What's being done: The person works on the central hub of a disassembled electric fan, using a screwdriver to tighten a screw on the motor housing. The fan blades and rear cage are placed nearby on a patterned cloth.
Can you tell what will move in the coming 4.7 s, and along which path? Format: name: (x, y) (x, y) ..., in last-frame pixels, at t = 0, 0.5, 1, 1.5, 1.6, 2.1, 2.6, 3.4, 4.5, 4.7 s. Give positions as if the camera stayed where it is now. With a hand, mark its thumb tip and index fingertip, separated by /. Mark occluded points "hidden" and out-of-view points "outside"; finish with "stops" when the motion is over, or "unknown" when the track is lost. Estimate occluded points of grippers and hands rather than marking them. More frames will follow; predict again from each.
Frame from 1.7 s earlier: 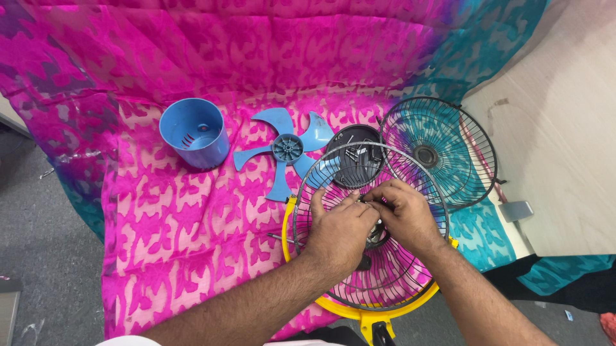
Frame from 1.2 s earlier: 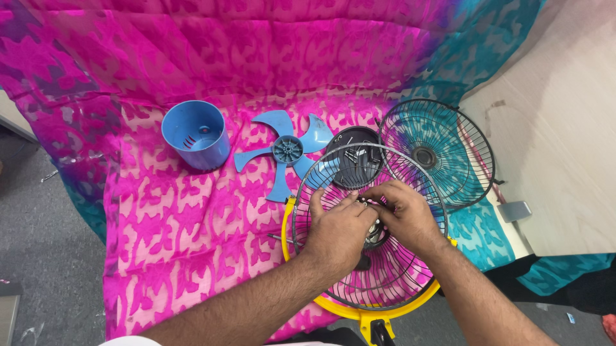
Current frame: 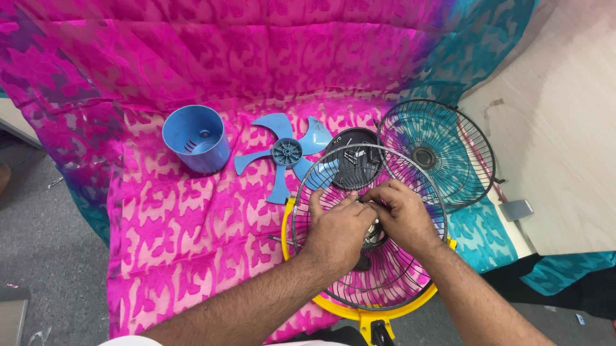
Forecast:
left hand: (361, 233)/(369, 216) (360, 234)/(369, 216) (359, 232)/(368, 215) (360, 247)/(368, 218) (358, 240)/(368, 218) (355, 231)/(366, 219) (359, 230)/(369, 214) (360, 235)/(371, 218) stops
right hand: (369, 206)/(367, 198) (370, 206)/(367, 199) (371, 206)/(367, 199) (456, 194)/(458, 181) (488, 208)/(492, 199) (415, 267)/(421, 251) (400, 321)/(412, 304) outside/(311, 342) outside/(270, 288) (255, 310)/(263, 272)

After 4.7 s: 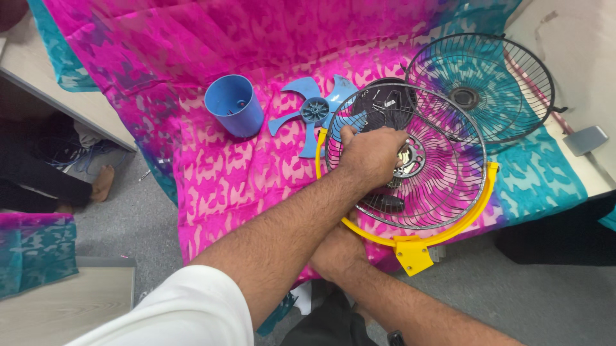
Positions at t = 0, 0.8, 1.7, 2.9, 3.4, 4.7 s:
black-handled screwdriver: (373, 201) (335, 229) (336, 237) (488, 179) (509, 105) (438, 73)
right hand: (299, 240)/(304, 209) (310, 275)/(294, 259) (328, 241)/(326, 233) (485, 162)/(476, 138) (504, 87)/(503, 70) (423, 58)/(448, 25)

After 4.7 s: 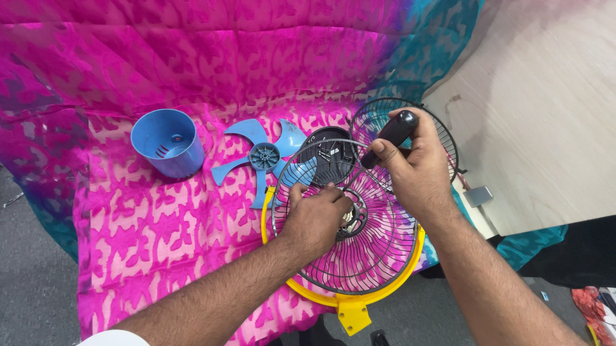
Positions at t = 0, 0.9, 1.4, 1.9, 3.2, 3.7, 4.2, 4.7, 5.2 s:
black-handled screwdriver: (380, 148) (372, 151) (372, 150) (372, 151) (372, 158) (372, 157) (371, 163) (373, 164) (384, 169)
right hand: (373, 142)/(392, 117) (368, 120)/(377, 112) (380, 113)/(382, 110) (374, 113)/(378, 101) (377, 109)/(385, 104) (377, 115)/(385, 104) (383, 126)/(389, 112) (379, 131)/(391, 119) (401, 140)/(413, 125)

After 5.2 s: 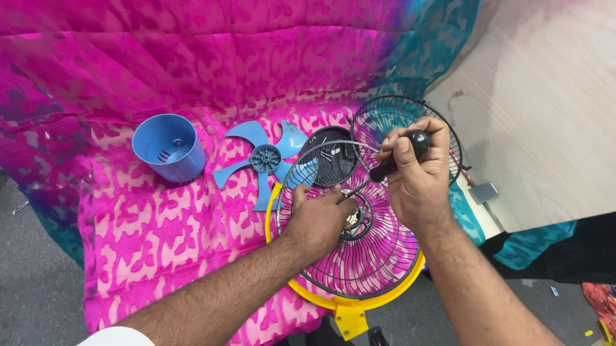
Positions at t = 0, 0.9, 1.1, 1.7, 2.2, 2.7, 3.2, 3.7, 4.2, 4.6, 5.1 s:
black-handled screwdriver: (386, 167) (378, 163) (374, 160) (375, 161) (376, 165) (381, 167) (474, 163) (483, 266) (438, 253) (397, 223) (393, 218)
left hand: (344, 228)/(354, 206) (342, 221)/(348, 203) (342, 221)/(349, 204) (340, 224)/(348, 203) (341, 225)/(350, 204) (341, 224)/(348, 205) (341, 231)/(348, 207) (344, 222)/(347, 204) (340, 223)/(345, 202) (343, 225)/(351, 201) (346, 215)/(347, 202)
right hand: (402, 137)/(414, 122) (398, 151)/(404, 122) (394, 143)/(382, 122) (410, 143)/(389, 122) (385, 142)/(409, 136) (399, 145)/(418, 137) (543, 164)/(533, 168) (523, 286)/(499, 271) (474, 265)/(459, 263) (430, 243)/(428, 247) (420, 250)/(405, 246)

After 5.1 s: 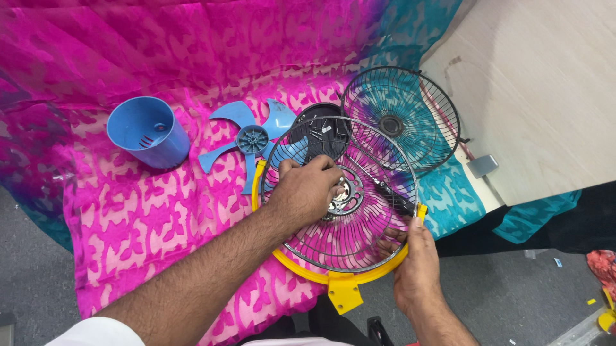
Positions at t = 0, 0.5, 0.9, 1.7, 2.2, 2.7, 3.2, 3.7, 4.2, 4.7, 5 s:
left hand: (339, 192)/(340, 178) (344, 194)/(340, 185) (342, 201)/(346, 177) (337, 196)/(335, 189) (338, 200)/(334, 192) (335, 199)/(336, 189) (328, 213)/(340, 188) (335, 197)/(335, 191) (337, 200)/(333, 193) (336, 194)/(340, 190) (336, 190)/(337, 188)
right hand: (418, 224)/(403, 221) (406, 234)/(397, 230) (404, 230)/(398, 229) (404, 232)/(398, 232) (404, 232)/(396, 231) (402, 231)/(394, 230) (403, 233)/(395, 232) (402, 238)/(394, 235) (402, 239)/(394, 236) (402, 241)/(393, 241) (400, 241)/(392, 242)

